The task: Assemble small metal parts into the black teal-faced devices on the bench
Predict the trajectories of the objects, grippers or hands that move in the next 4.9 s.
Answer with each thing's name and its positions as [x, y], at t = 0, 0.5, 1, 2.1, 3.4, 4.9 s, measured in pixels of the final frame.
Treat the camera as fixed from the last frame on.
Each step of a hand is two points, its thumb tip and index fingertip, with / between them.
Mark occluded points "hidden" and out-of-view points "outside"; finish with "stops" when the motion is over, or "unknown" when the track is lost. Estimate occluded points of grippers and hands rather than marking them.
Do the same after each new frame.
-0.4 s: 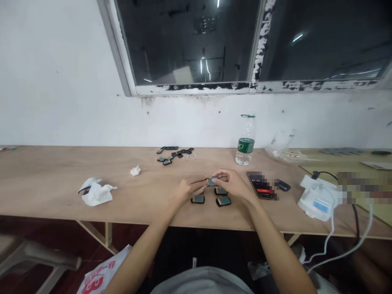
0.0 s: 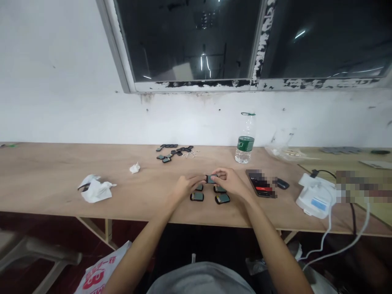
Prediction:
black teal-faced device: [210, 179] [220, 180] stops
black teal-faced device: [219, 189] [219, 189] [219, 189] [219, 187] [209, 181] [219, 188]
small metal part: [205, 178] [183, 181] [183, 186] stops
left hand: [203, 182]/[206, 179] [183, 181]/[183, 184] [185, 188]/[185, 188] [186, 176]/[186, 181] [195, 183]/[207, 177] [181, 187]/[183, 182]
right hand: [212, 177]/[213, 175] [226, 179]/[221, 178] [221, 183]/[217, 178] [219, 186]/[222, 187] [208, 178]/[206, 178] [223, 199]/[220, 194]

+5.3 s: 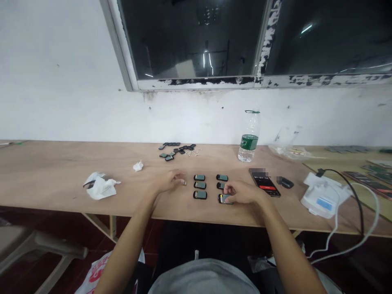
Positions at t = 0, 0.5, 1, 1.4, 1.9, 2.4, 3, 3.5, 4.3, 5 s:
black teal-faced device: [225, 198] [218, 190] [217, 182] [217, 181] [218, 185] [224, 194] hidden hidden [222, 195] [222, 195]
black teal-faced device: [200, 194] [200, 194] [200, 194] [200, 194] [200, 194] [200, 194] [200, 195] [202, 190] [208, 180] [205, 190]
small metal part: hidden hidden hidden hidden [195, 172] [181, 180] hidden hidden hidden hidden
left hand: [184, 180]/[185, 177] [210, 189]/[215, 186] [205, 184]/[214, 180] [201, 184]/[214, 180] [194, 173]/[197, 173] [180, 186]/[183, 180] [180, 183]/[181, 178] [198, 186]/[202, 185] [191, 181]/[208, 180] [190, 174]/[196, 175]
right hand: [228, 201]/[227, 196] [218, 187]/[218, 185] [214, 180]/[216, 179] [215, 179]/[219, 179] [218, 183]/[220, 184] [226, 191]/[228, 190] [201, 193]/[204, 196] [204, 190]/[203, 189] [207, 179]/[206, 177] [206, 188]/[206, 187]

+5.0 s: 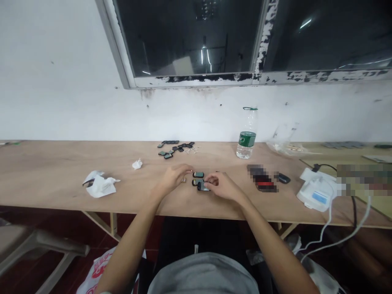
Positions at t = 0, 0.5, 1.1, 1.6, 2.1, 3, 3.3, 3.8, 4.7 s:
black teal-faced device: [195, 182] [195, 182] [204, 182] [204, 178] [207, 175] [207, 178] [206, 183] stops
small metal part: [191, 171] [177, 179] stops
small metal part: hidden hidden hidden hidden hidden hidden [191, 170] [186, 174] [177, 181]
left hand: [189, 172]/[195, 172] [175, 180]/[181, 177] [175, 174]/[179, 173] [199, 176]/[202, 178] [197, 176]/[205, 174] [200, 178]/[207, 175] [190, 171]/[193, 171] unknown
right hand: [205, 184]/[205, 184] [205, 187]/[202, 183] [210, 183]/[208, 186] [207, 181]/[204, 178] [206, 175]/[204, 171] [207, 176]/[205, 174] [208, 180]/[207, 179] [207, 179]/[205, 182] [205, 168]/[203, 165]

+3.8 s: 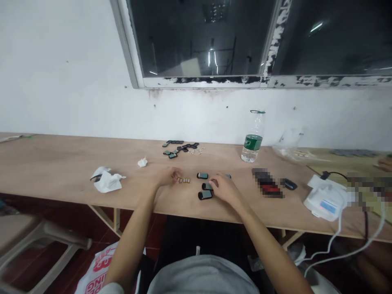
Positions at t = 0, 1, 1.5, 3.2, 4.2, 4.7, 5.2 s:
black teal-faced device: [203, 176] [205, 173] [207, 178] stops
small metal part: [190, 174] [181, 180] stops
right hand: [212, 181]/[209, 183] [209, 169]/[208, 166] [210, 176]/[209, 173] [216, 177]/[211, 179] [229, 174]/[219, 170] [234, 176]/[229, 176] [237, 180]/[235, 181]

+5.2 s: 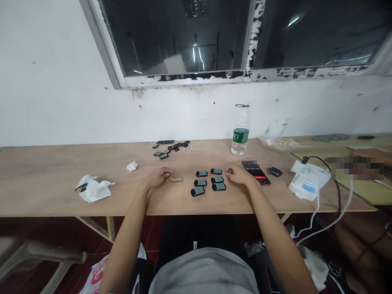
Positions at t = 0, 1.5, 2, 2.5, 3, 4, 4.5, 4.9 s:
black teal-faced device: [216, 171] [224, 171] [203, 170] [204, 169] [203, 174] [218, 170] stops
small metal part: [171, 180] hidden [196, 168] [198, 168] hidden hidden hidden hidden
right hand: [227, 174]/[227, 176] [223, 173]/[222, 172] [204, 170]/[199, 166] [203, 168]/[199, 165] [203, 174]/[198, 170] [226, 170]/[224, 171] [219, 179]/[220, 180] [220, 178]/[222, 176]

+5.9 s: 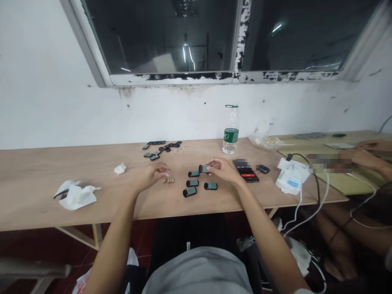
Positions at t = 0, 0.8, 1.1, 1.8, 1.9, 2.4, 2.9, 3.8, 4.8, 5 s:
black teal-faced device: [205, 169] [194, 170] [194, 170] [193, 173] [202, 168] [214, 176] [211, 177] hidden hidden hidden
black teal-faced device: [211, 186] [211, 186] [211, 186] [211, 186] [211, 186] [211, 186] [211, 186] [205, 180] [196, 168] [196, 171]
small metal part: hidden hidden hidden hidden hidden hidden [166, 181] [174, 174] [192, 167] hidden
small metal part: [168, 173] [188, 170] [188, 171] hidden hidden hidden hidden hidden hidden hidden
left hand: [170, 173]/[170, 173] [188, 172]/[191, 169] [189, 172]/[190, 171] [192, 176]/[190, 169] [187, 171]/[185, 167] [171, 183]/[170, 176] [164, 186]/[166, 183] [176, 176]/[177, 175] [191, 172]/[194, 169] [193, 173]/[193, 170]
right hand: [206, 169]/[206, 167] [195, 168]/[196, 166] [194, 170]/[195, 167] [195, 172]/[194, 169] [205, 167]/[204, 166] [216, 174]/[216, 174] [214, 178]/[214, 179] [207, 181]/[204, 177] [198, 167]/[197, 165] [197, 169]/[196, 168]

